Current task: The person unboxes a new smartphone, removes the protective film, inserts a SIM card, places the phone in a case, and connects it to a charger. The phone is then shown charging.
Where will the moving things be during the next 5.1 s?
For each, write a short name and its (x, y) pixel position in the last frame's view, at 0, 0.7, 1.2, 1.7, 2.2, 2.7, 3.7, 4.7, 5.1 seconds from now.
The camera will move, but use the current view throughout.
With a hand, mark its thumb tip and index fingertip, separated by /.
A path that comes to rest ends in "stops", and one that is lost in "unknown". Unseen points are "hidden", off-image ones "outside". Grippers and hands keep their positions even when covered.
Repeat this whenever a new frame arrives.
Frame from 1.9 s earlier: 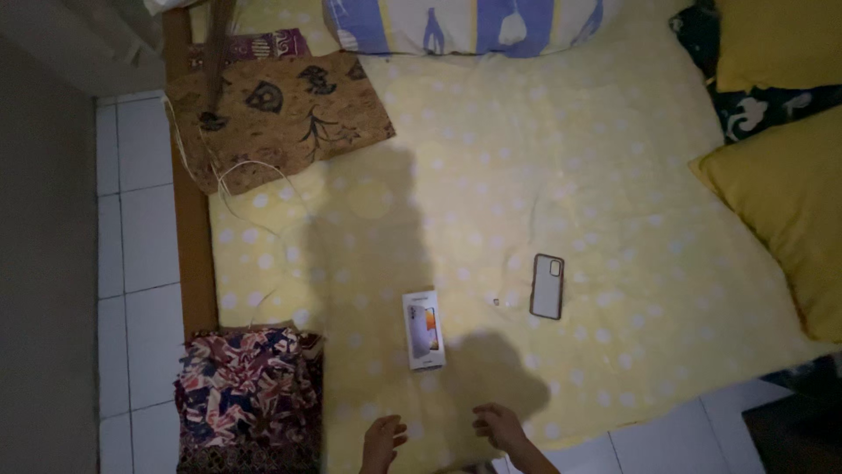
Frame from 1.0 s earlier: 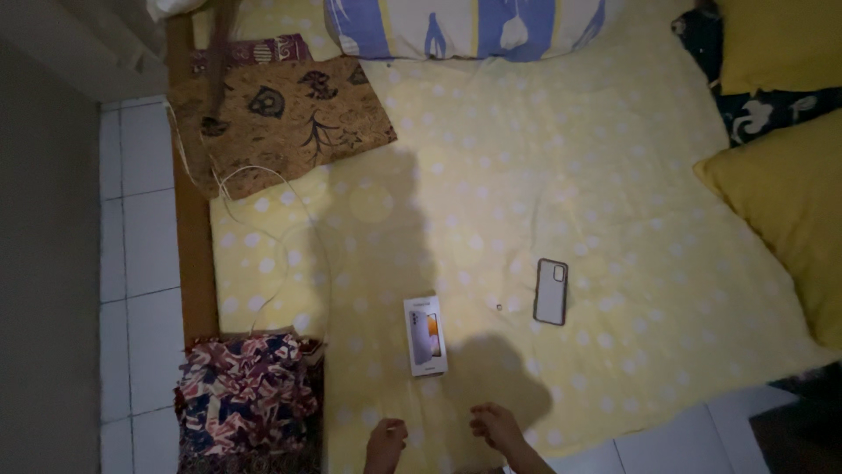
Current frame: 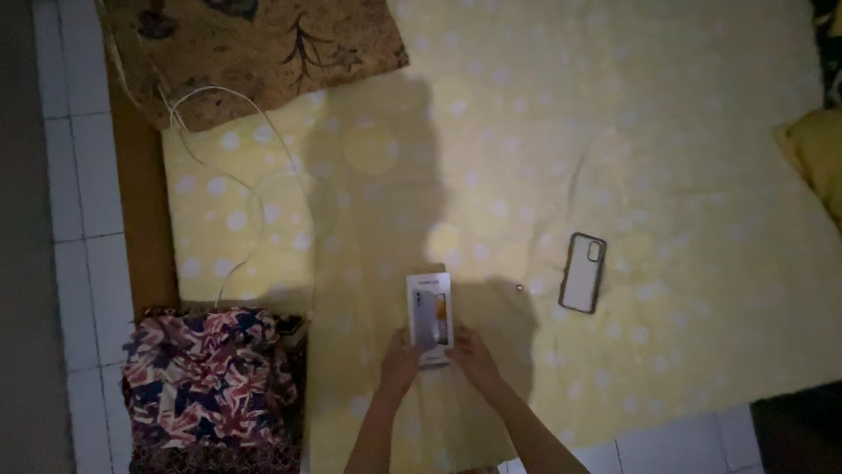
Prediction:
white Samsung phone box sleeve: (430, 319) (426, 315) (430, 294) (460, 366) (387, 382) (441, 319) (449, 352) (466, 385) (427, 371)
left hand: (424, 346)/(404, 331) (417, 339)/(410, 327) (417, 309)/(416, 289) (403, 335)/(457, 298) (378, 355)/(449, 312) (387, 346)/(459, 307) (403, 382)/(476, 337) (403, 396)/(493, 380) (387, 360)/(464, 346)
right hand: (446, 349)/(458, 325) (439, 332)/(447, 306) (449, 312)/(452, 290) (476, 342)/(475, 301) (488, 352)/(478, 302) (507, 306)/(475, 296) (484, 365)/(485, 315) (495, 384)/(509, 372) (468, 422)/(501, 364)

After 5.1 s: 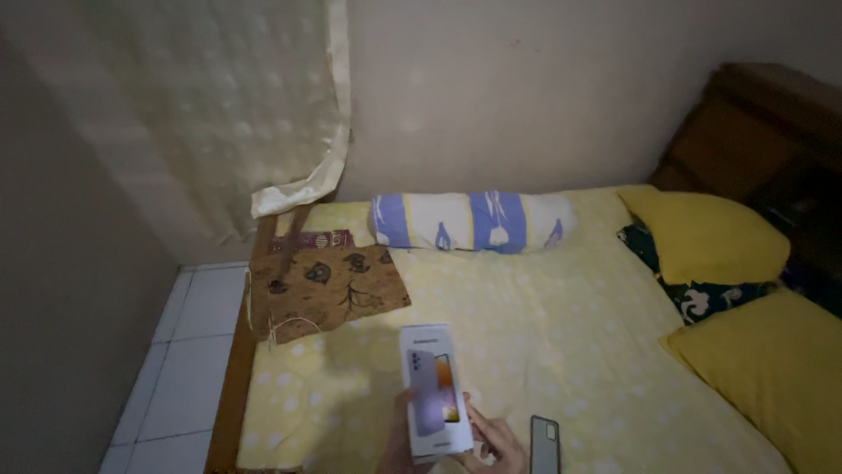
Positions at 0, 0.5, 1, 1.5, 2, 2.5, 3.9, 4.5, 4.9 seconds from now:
white Samsung phone box sleeve: (435, 391) (465, 421) (464, 420) (468, 416) (468, 419) (474, 443) (464, 456) stops
left hand: (416, 393)/(454, 398) (440, 406)/(475, 413) (444, 411)/(472, 416) (447, 406)/(471, 413) (447, 405)/(473, 416) (452, 422)/(482, 431) (442, 419)/(486, 433) (451, 426)/(487, 432) (447, 421)/(480, 432)
right hand: (459, 451)/(472, 400) (475, 353)/(460, 345) (470, 362)/(460, 358) (477, 353)/(467, 352) (479, 351)/(466, 351) (468, 372)/(458, 379) (458, 380)/(449, 386) stops

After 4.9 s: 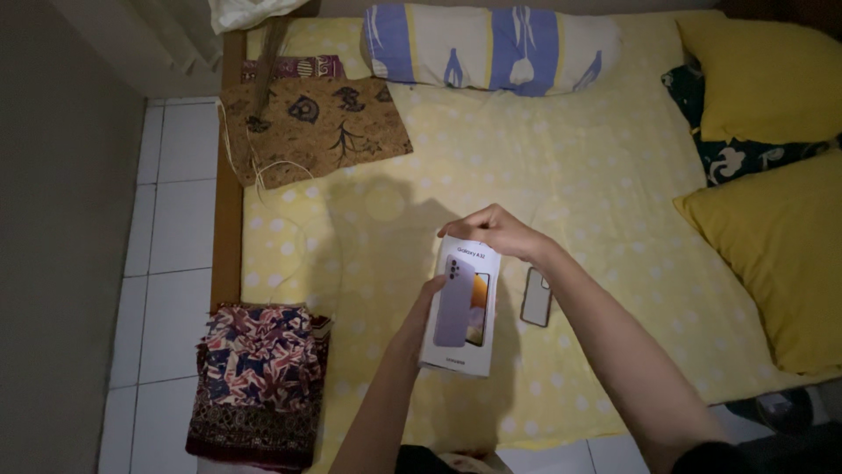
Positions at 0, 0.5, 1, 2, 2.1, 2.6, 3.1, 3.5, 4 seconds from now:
white Samsung phone box sleeve: (462, 307) (458, 305) (461, 282) (443, 249) (447, 248) (453, 239) (451, 235) (453, 230) (445, 237)
white inner box tray: hidden hidden (463, 352) (467, 322) (467, 321) (463, 305) (461, 313) (467, 325) (479, 360)
flat white cardboard insert: hidden hidden hidden hidden hidden (464, 302) (460, 309) (467, 322) (479, 358)
left hand: (445, 274)/(480, 285) (434, 275)/(477, 282) (433, 248)/(480, 253) (407, 232)/(455, 223) (417, 239)/(458, 231) (438, 273)/(462, 275) (434, 265)/(460, 268) (439, 262)/(457, 264) (434, 262)/(447, 262)
right hand: (455, 232)/(450, 243) (455, 235)/(445, 231) (474, 197)/(468, 229) (473, 307)/(472, 302) (473, 306)/(468, 304) (470, 297)/(461, 292) (468, 311)/(470, 305) (476, 348)/(482, 342) (495, 396)/(499, 377)

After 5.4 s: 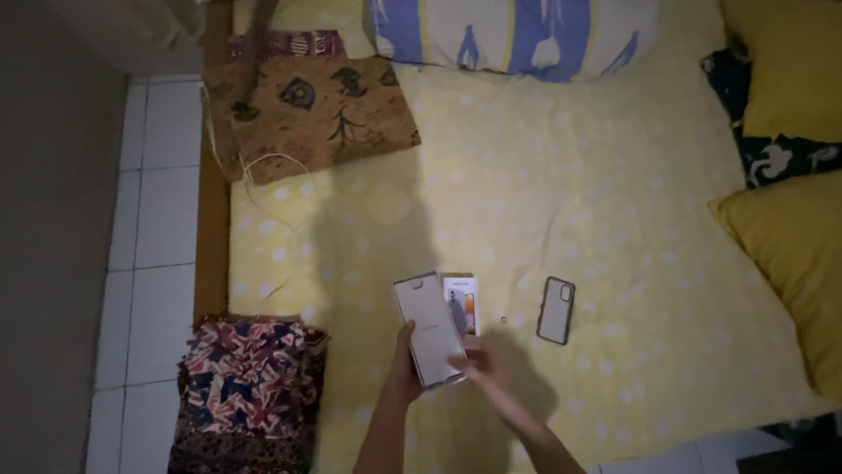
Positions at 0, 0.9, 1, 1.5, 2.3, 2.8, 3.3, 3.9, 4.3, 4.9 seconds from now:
white inner box tray: (430, 332) (394, 341) (395, 342) (399, 345) (376, 357) (362, 349) (381, 324) (368, 317) (361, 318) (357, 311)
flat white cardboard insert: (429, 329) (405, 342) (405, 345) (407, 347) (432, 324) (427, 347) (413, 326) (411, 309) stops
black smartphone: hidden hidden hidden hidden (387, 358) (375, 357) (396, 337) (384, 335) (377, 336) (375, 332)
left hand: (409, 321)/(445, 324) (390, 331)/(414, 336) (386, 329)/(414, 336) (389, 331)/(418, 342) (372, 362)/(378, 353) (364, 364)/(366, 348) (391, 342)/(375, 329) (384, 343)/(374, 327) (373, 347)/(358, 333) (379, 357)/(360, 343)
right hand: (456, 360)/(457, 345) (398, 322)/(403, 298) (395, 322)/(404, 297) (402, 321)/(410, 303) (432, 289)/(430, 284) (435, 317)/(424, 313) (422, 296)/(416, 292) (405, 336)/(400, 314) (398, 336)/(394, 318) (397, 338)/(391, 326)

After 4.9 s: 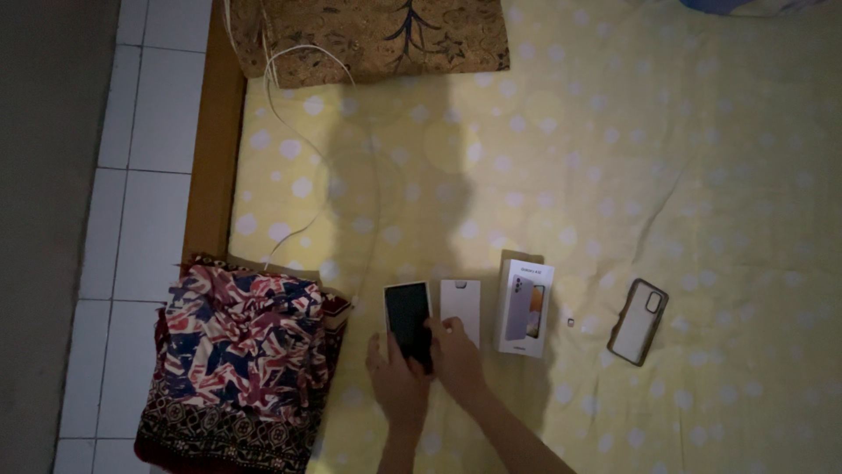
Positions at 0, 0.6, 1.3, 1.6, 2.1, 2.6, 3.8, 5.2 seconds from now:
black smartphone: (409, 325) (412, 322) (415, 326) (413, 333) (414, 340) (423, 333) (527, 386) (490, 315)
left hand: (409, 359)/(388, 337) (412, 351)/(391, 333) (405, 341)/(394, 339) (395, 343)/(389, 336) (395, 343)/(391, 340) (406, 340)/(407, 338) (494, 377)/(498, 366) (487, 339)/(479, 313)
right hand: (436, 339)/(431, 322) (436, 341)/(432, 321) (436, 340)/(434, 322) (436, 338)/(435, 324) (443, 331)/(441, 320) (451, 323)/(439, 319) (523, 355)/(524, 348) (521, 359)/(514, 357)

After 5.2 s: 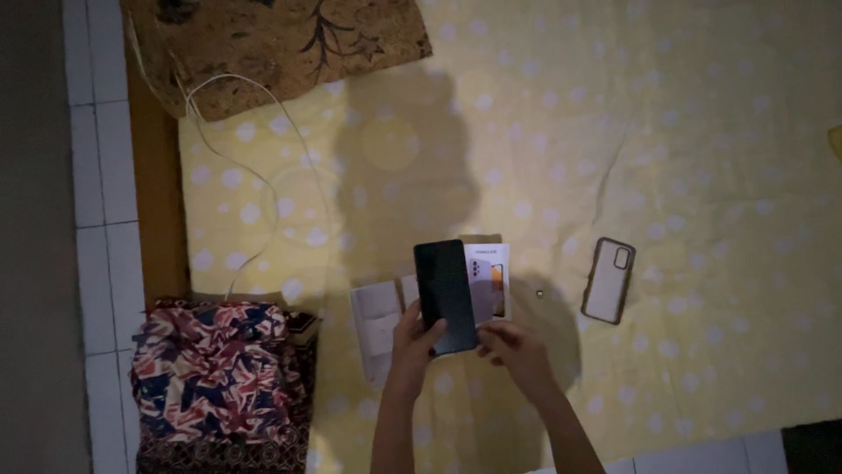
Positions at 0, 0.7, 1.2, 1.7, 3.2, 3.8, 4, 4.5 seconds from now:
black smartphone: (445, 296) (468, 295) (473, 296) (482, 296) (531, 316) stops
left hand: (444, 321)/(436, 296) (465, 318)/(461, 293) (469, 316)/(465, 296) (471, 314)/(471, 292) (490, 301)/(487, 300) (489, 298)/(491, 302) (487, 299)/(488, 303) (493, 301)/(485, 306)
right hand: (485, 332)/(480, 331) (498, 337)/(496, 337) (506, 335)/(502, 340) (536, 326)/(540, 292) (510, 348)/(547, 328) stops

